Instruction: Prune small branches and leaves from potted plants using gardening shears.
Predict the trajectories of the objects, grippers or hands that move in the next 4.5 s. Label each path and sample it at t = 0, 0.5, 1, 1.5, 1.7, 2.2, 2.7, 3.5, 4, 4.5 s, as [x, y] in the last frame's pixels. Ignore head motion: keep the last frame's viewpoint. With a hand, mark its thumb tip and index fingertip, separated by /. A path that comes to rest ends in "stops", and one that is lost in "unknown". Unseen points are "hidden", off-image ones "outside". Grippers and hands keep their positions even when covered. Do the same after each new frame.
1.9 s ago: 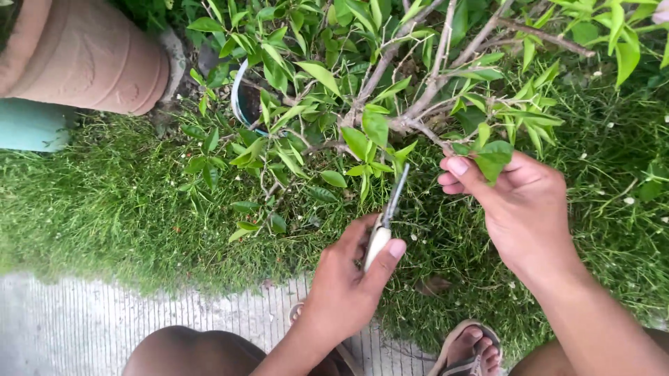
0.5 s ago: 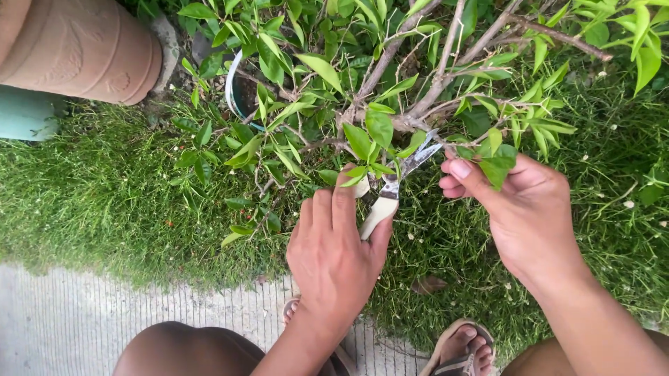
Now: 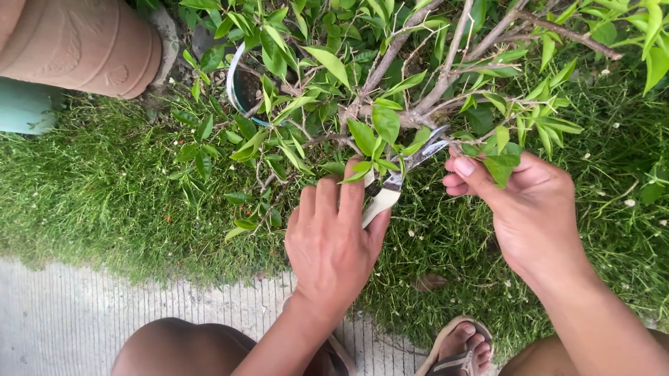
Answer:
pruning shears with cream handles: [391, 180] [395, 178] [379, 212] [385, 233] [386, 239] [385, 210] [374, 134] [353, 166] [361, 166] [357, 159]
left hand: [387, 203]/[353, 156] [388, 205]/[357, 159] [391, 240]/[354, 198] [398, 263]/[368, 225] [401, 273]/[373, 227] [379, 244]/[340, 159] [347, 171]/[334, 68] [334, 191]/[340, 119] [335, 188]/[347, 115] [332, 185]/[336, 112]
right hand: [466, 164]/[460, 156] [467, 162]/[461, 151] [472, 166]/[466, 155] [467, 171]/[467, 157] [462, 173]/[464, 162] [467, 179]/[467, 154] [468, 168]/[466, 159] [464, 162]/[459, 154] [457, 166]/[452, 161] [461, 160]/[456, 154]

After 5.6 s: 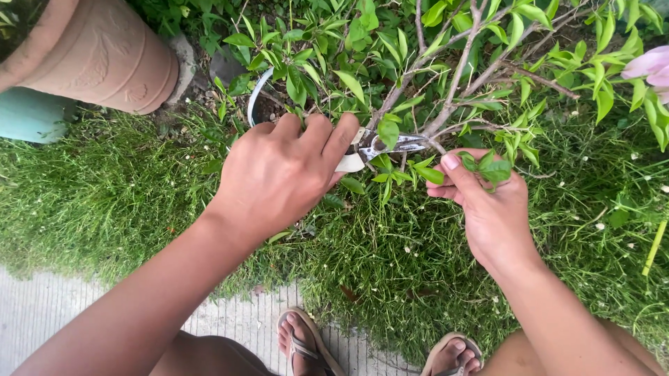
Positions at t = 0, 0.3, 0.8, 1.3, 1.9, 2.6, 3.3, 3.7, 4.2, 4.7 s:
pruning shears with cream handles: [364, 148] [362, 149] [362, 152] [379, 155] [386, 148] [384, 147] [365, 128] [389, 81] [371, 91] [385, 89]
left hand: [340, 165]/[345, 113] [324, 159]/[338, 110] [340, 185]/[338, 112] [354, 190]/[335, 134] [370, 180]/[325, 159] [369, 177]/[326, 154] [355, 166]/[328, 117] [360, 125]/[352, 47] [349, 122]/[358, 52] [349, 117]/[381, 51]
right hand: [452, 162]/[448, 156] [449, 161]/[444, 156] [449, 161]/[444, 160] [440, 166]/[437, 163] stops

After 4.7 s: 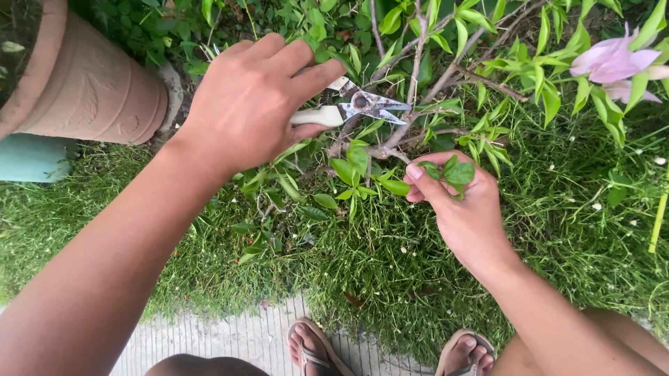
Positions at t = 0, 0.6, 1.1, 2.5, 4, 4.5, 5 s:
pruning shears with cream handles: [348, 104] [351, 101] [352, 104] [387, 101] [356, 78] stops
left hand: [318, 134]/[338, 68] [308, 125]/[341, 61] [319, 124]/[333, 70] [319, 108]/[315, 88] [349, 117]/[332, 60] [355, 107]/[322, 72] [321, 116]/[339, 18]

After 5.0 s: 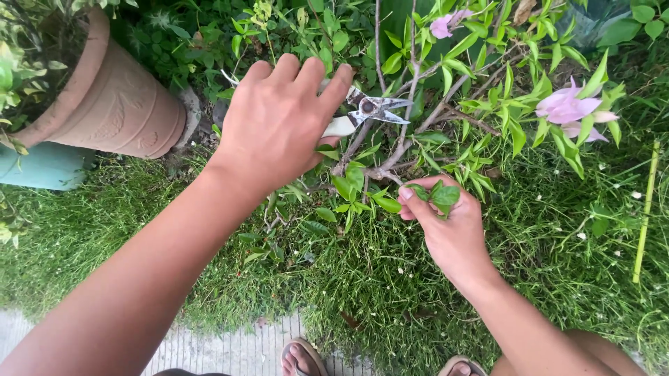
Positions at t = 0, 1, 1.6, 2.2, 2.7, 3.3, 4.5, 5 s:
pruning shears with cream handles: [356, 111] [408, 61] hidden hidden [385, 92] [343, 313] [343, 266] [344, 267]
left hand: [324, 144]/[343, 66] [354, 66]/[353, 39] [389, 30]/[384, 23] [396, 40]/[399, 38] [344, 100]/[340, 62] [340, 332]/[318, 269] [347, 294]/[335, 248] [347, 296]/[336, 247]
right hand: [404, 194]/[405, 193] [410, 186]/[410, 185] [401, 181]/[403, 178] [400, 182]/[402, 182] [397, 194]/[398, 191] [426, 217]/[422, 205] [424, 148]/[428, 139] [445, 133]/[439, 124]

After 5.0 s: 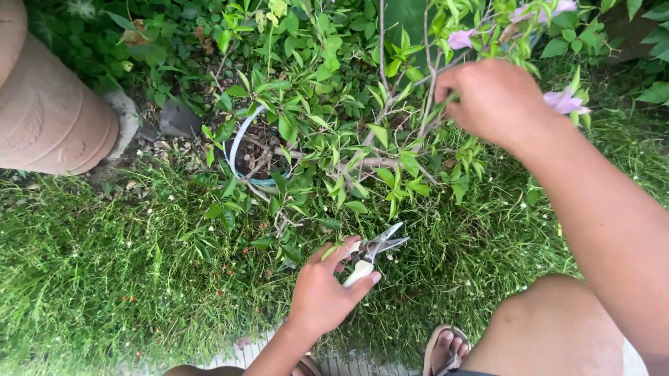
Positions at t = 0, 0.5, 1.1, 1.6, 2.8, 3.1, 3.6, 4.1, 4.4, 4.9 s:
pruning shears with cream handles: [367, 254] [360, 253] [352, 260] [383, 270] [513, 159] [475, 148] [464, 149] [458, 159] [471, 159] [469, 156]
left hand: [377, 282]/[353, 236] [373, 278]/[352, 240] [366, 283]/[349, 249] [397, 287]/[391, 260] [402, 285]/[417, 284] [403, 272]/[414, 270] [399, 262]/[410, 258] [389, 256]/[403, 252] [383, 252]/[401, 248] [384, 250]/[395, 243]
right hand: [452, 111]/[445, 103] [462, 158]/[460, 141] [435, 148]/[435, 142] [464, 186]/[461, 173] [534, 190]/[553, 176] [495, 174]/[542, 154] [490, 167]/[506, 126] [490, 177]/[526, 148] [502, 171]/[530, 148] [479, 182]/[506, 140]

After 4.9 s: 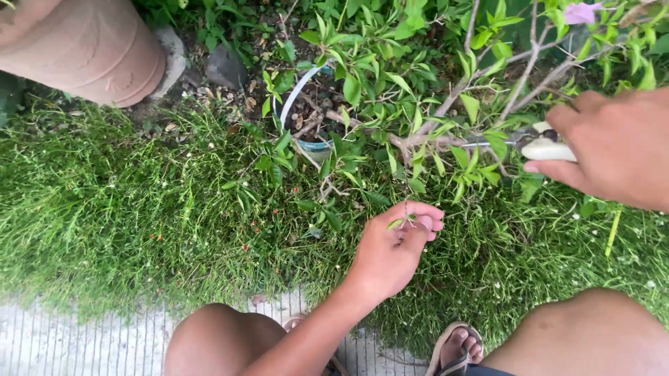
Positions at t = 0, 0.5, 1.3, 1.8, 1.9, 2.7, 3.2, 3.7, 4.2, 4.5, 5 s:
pruning shears with cream handles: [528, 140] [514, 137] [507, 136] [524, 139] [522, 139] [518, 140] [546, 142] [533, 200] [482, 268] [450, 263] [444, 231]
left hand: [427, 221]/[438, 216] [427, 220]/[436, 217] [419, 224]/[431, 219] [429, 221]/[435, 215] [427, 223]/[435, 215] [423, 222]/[432, 215] [414, 219]/[422, 211] [390, 199]/[398, 195] [372, 183]/[386, 196] [386, 187]/[393, 209] [368, 173]/[375, 191]
right hand: [534, 167]/[572, 128] [512, 167]/[563, 120] [508, 160]/[553, 123] [521, 167]/[549, 121] [521, 168]/[548, 120] [512, 170]/[548, 128] [539, 168]/[551, 150] [548, 219]/[530, 203] [494, 287]/[481, 286] [461, 283]/[449, 280] [442, 246]/[444, 240]

